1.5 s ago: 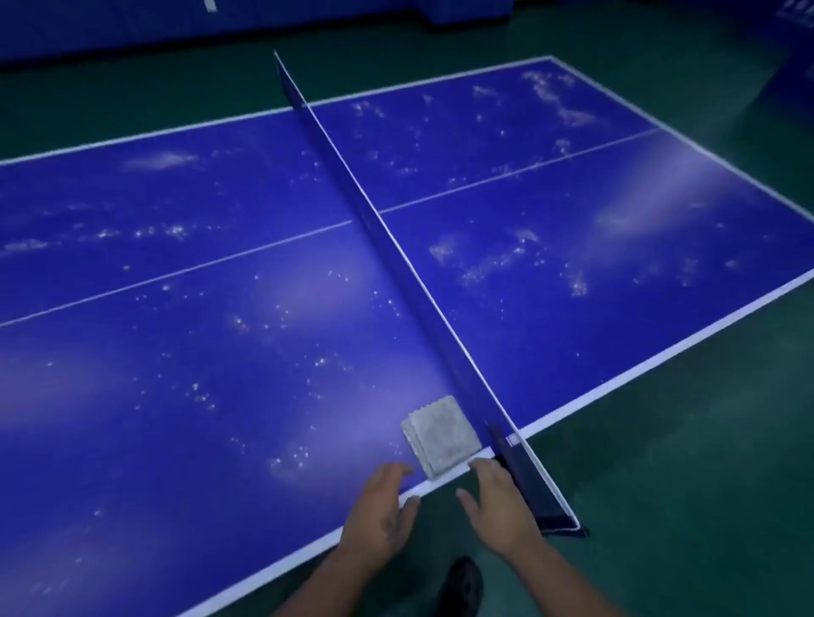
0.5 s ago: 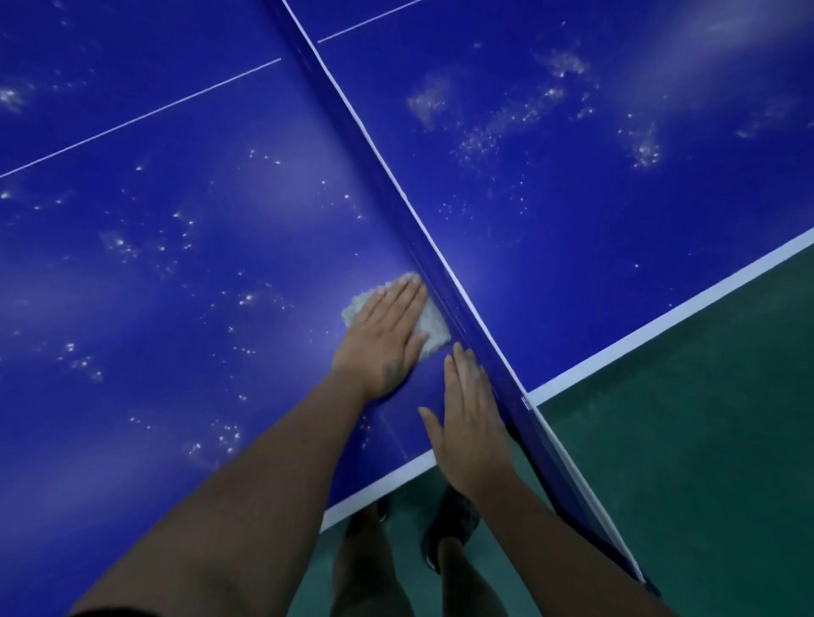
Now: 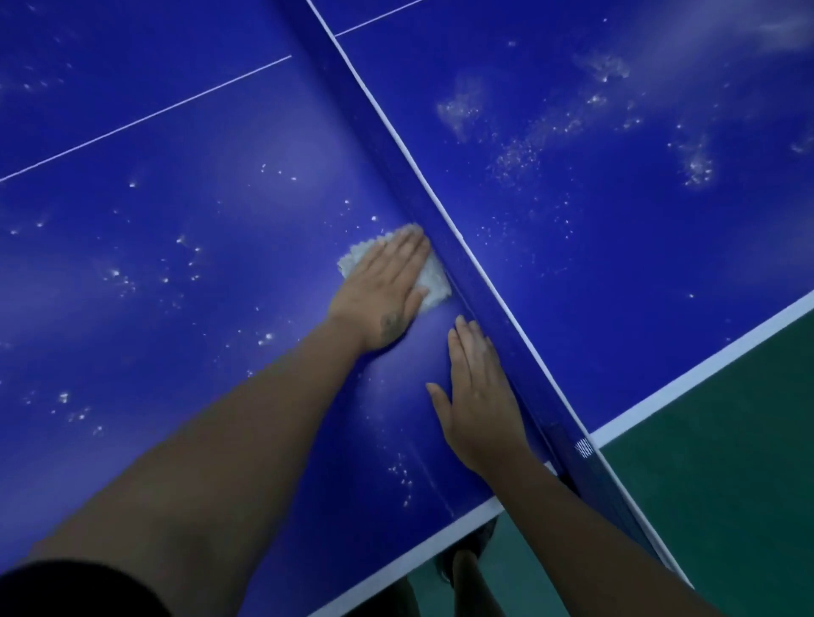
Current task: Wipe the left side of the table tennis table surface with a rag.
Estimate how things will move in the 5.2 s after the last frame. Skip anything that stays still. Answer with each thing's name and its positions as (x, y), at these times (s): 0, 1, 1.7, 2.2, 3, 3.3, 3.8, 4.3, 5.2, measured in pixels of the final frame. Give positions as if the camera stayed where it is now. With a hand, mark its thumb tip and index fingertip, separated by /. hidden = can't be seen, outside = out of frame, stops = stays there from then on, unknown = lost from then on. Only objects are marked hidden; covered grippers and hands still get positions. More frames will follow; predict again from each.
folded light grey rag: (394, 271) (308, 165) (248, 133) (268, 104) (260, 224) (252, 167) (174, 241) (207, 273) (316, 325)
left hand: (421, 284)/(419, 239) (335, 182)/(332, 145) (284, 134)/(256, 103) (304, 114)/(290, 68) (304, 227)/(278, 188) (292, 173)/(270, 135) (208, 234)/(169, 209) (246, 268)/(205, 243) (357, 318)/(323, 278)
right hand: (435, 379)/(461, 330) (377, 258)/(396, 217) (376, 261)/(395, 220) (376, 260)/(395, 220) (376, 261)/(395, 221) (376, 260)/(395, 221) (377, 260)/(395, 221) (376, 259)/(396, 220) (393, 304)/(401, 265)

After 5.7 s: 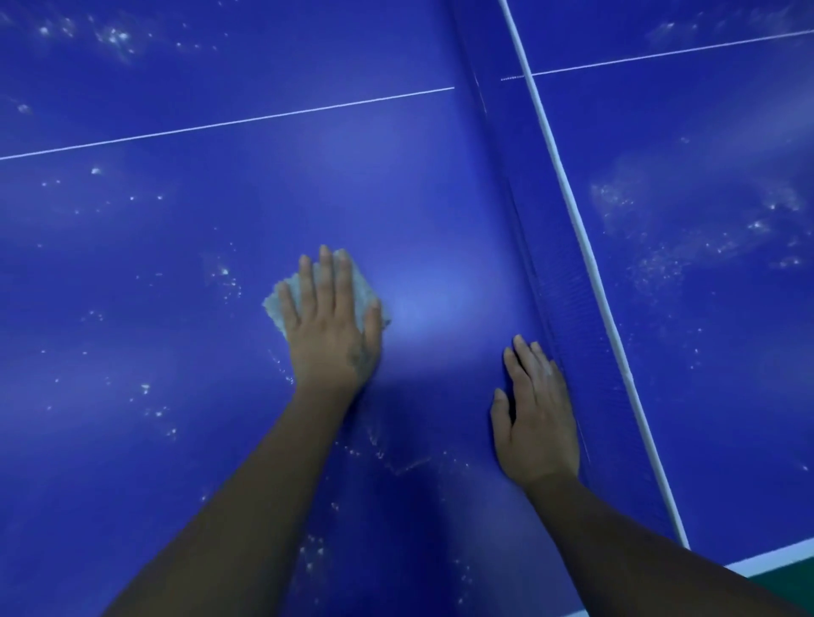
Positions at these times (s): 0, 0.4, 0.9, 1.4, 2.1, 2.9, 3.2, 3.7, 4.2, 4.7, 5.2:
folded light grey rag: (326, 303) (323, 380) (441, 459) (449, 575) (375, 433) outside (358, 535) (364, 575) (361, 504) (301, 265) (229, 146)
left hand: (363, 302)/(328, 260) (365, 376)/(328, 333) (485, 467)/(450, 416) (493, 578)/(465, 525) (408, 433)/(383, 386) outside/(471, 579) (394, 531)/(362, 486) (398, 568)/(363, 523) (400, 503)/(376, 455) (334, 266)/(321, 221) (254, 145)/(237, 110)
right hand: (503, 388)/(516, 349) (504, 389)/(516, 351) (534, 434)/(534, 393) (529, 519)/(535, 473) (523, 515)/(533, 473) (520, 516)/(531, 471) (522, 517)/(531, 472) (525, 520)/(535, 473) (468, 489)/(481, 442) (354, 306)/(372, 271) (345, 295)/(369, 259)

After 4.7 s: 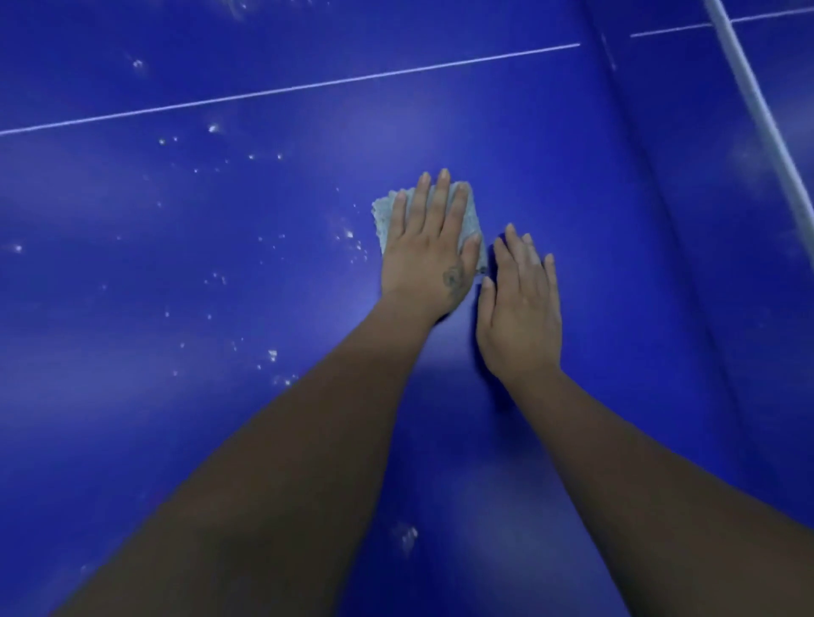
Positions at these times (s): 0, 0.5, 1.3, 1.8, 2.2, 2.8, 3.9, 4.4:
folded light grey rag: (430, 233) (349, 107) (376, 267) (242, 118) (287, 325) (387, 313) (303, 226) (299, 427)
left hand: (470, 233)/(453, 185) (380, 104)/(358, 69) (412, 272)/(391, 224) (273, 113)/(244, 80) (329, 329)/(292, 283) (429, 318)/(404, 266) (336, 223)/(308, 185) (341, 423)/(299, 379)
right hand: (494, 275)/(511, 239) (481, 263)/(503, 227) (482, 264)/(504, 228) (483, 264)/(504, 228) (482, 265)/(505, 229) (480, 265)/(504, 227) (490, 369)/(504, 325) (491, 369)/(506, 326)

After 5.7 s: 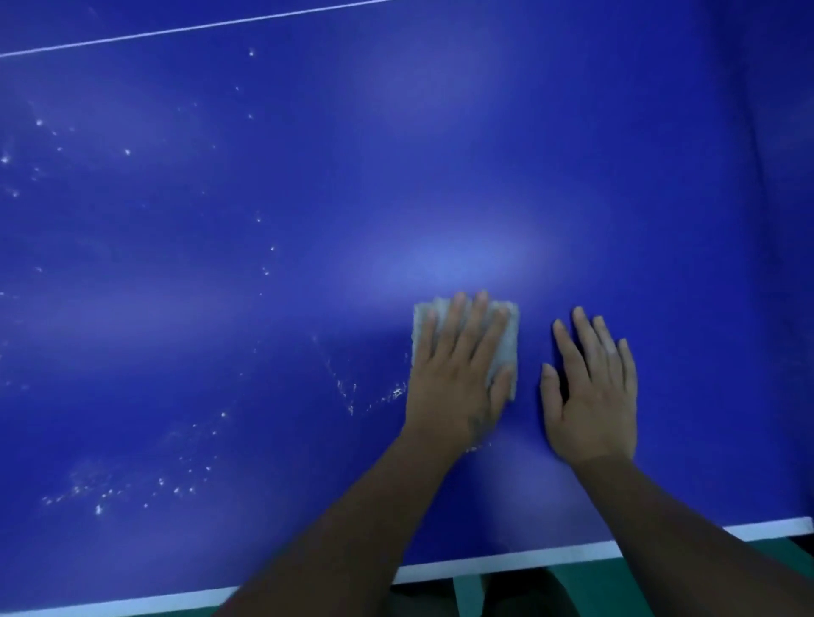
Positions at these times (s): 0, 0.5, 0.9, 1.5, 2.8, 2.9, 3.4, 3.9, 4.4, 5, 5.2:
folded light grey rag: (464, 349) (349, 347) (368, 422) (384, 424) (423, 427) (397, 464) (431, 441) (392, 566) (583, 483) (512, 498) (395, 467)
left hand: (503, 361)/(493, 306) (385, 342)/(343, 304) (405, 414)/(359, 379) (418, 413)/(368, 383) (459, 432)/(425, 382) (429, 464)/(390, 422) (467, 440)/(429, 396) (421, 560)/(375, 528) (624, 493)/(601, 440) (551, 505)/(537, 454) (432, 466)/(407, 419)
right hand: (556, 362)/(570, 319) (554, 364)/(568, 321) (559, 368)/(571, 325) (593, 471)/(609, 421) (589, 472)/(608, 422) (589, 470)/(609, 422) (589, 470)/(609, 422) (590, 472)/(610, 421) (752, 512)/(750, 476) (620, 485)/(609, 454) (520, 459)/(512, 426)

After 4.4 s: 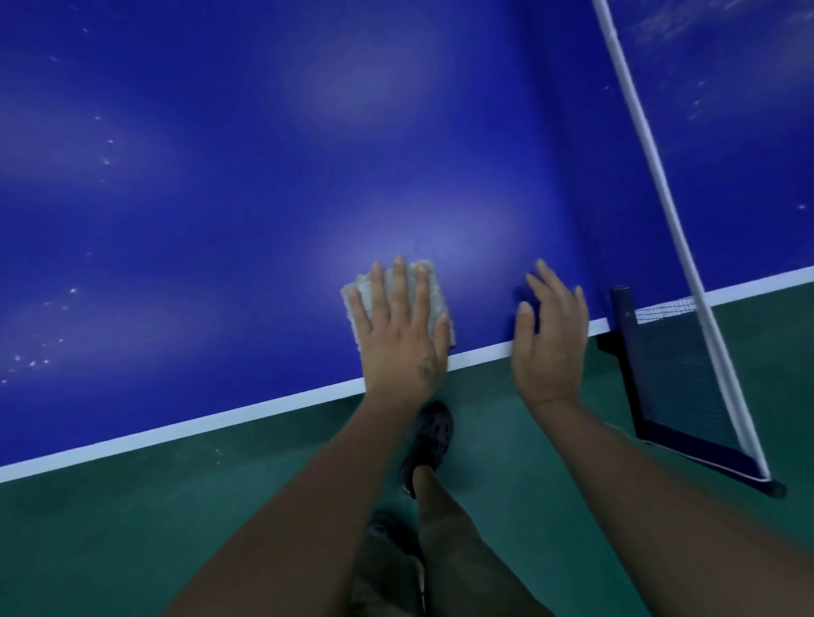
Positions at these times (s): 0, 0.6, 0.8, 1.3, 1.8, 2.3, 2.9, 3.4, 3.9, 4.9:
folded light grey rag: (398, 309) (334, 328) (228, 315) (165, 153) (151, 21) (69, 62) (97, 98) outside (41, 186) (78, 167)
left hand: (434, 312)/(410, 269) (371, 331)/(353, 287) (264, 311)/(238, 273) (188, 149)/(183, 112) (163, 10)/outside (93, 52)/(84, 24) (122, 92)/(113, 56) outside (81, 185)/(55, 153) (106, 162)/(88, 127)
right hand: (531, 302)/(533, 278) (416, 295)/(415, 278) (327, 283)/(326, 262) (214, 150)/(224, 126) (201, 100)/(226, 72) (198, 101)/(226, 75) (199, 101)/(226, 74) (199, 103)/(225, 73) (198, 102)/(227, 75) (176, 194)/(192, 156)

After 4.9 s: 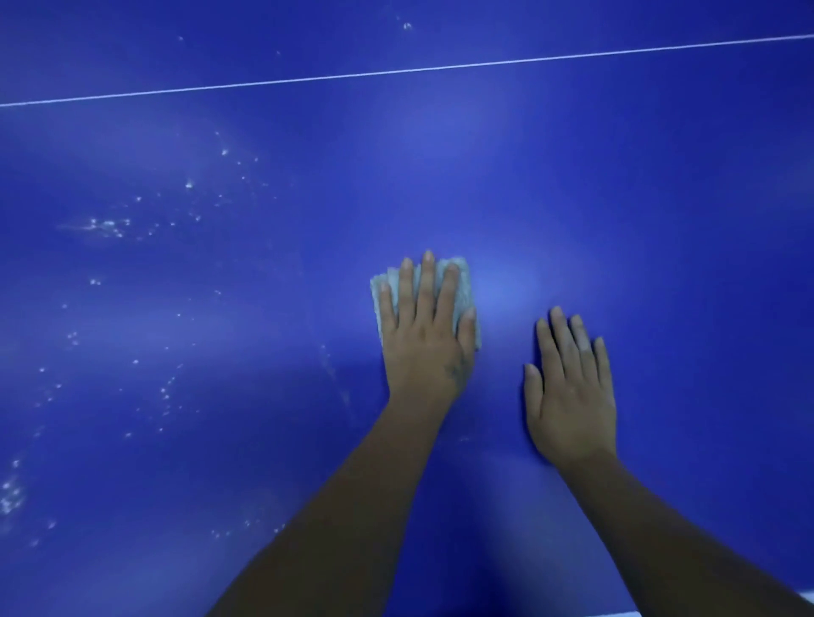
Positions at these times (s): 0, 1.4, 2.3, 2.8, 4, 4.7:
folded light grey rag: (425, 308) (435, 332) (459, 430) (340, 504) (357, 472) (357, 548)
left hand: (461, 310)/(442, 267) (474, 335)/(452, 290) (497, 435)/(486, 385) (372, 497)/(340, 455) (390, 462)/(349, 427) (391, 539)/(356, 497)
right hand: (538, 359)/(554, 317) (539, 360)/(554, 321) (547, 444)/(557, 398) (549, 452)/(556, 402) stops

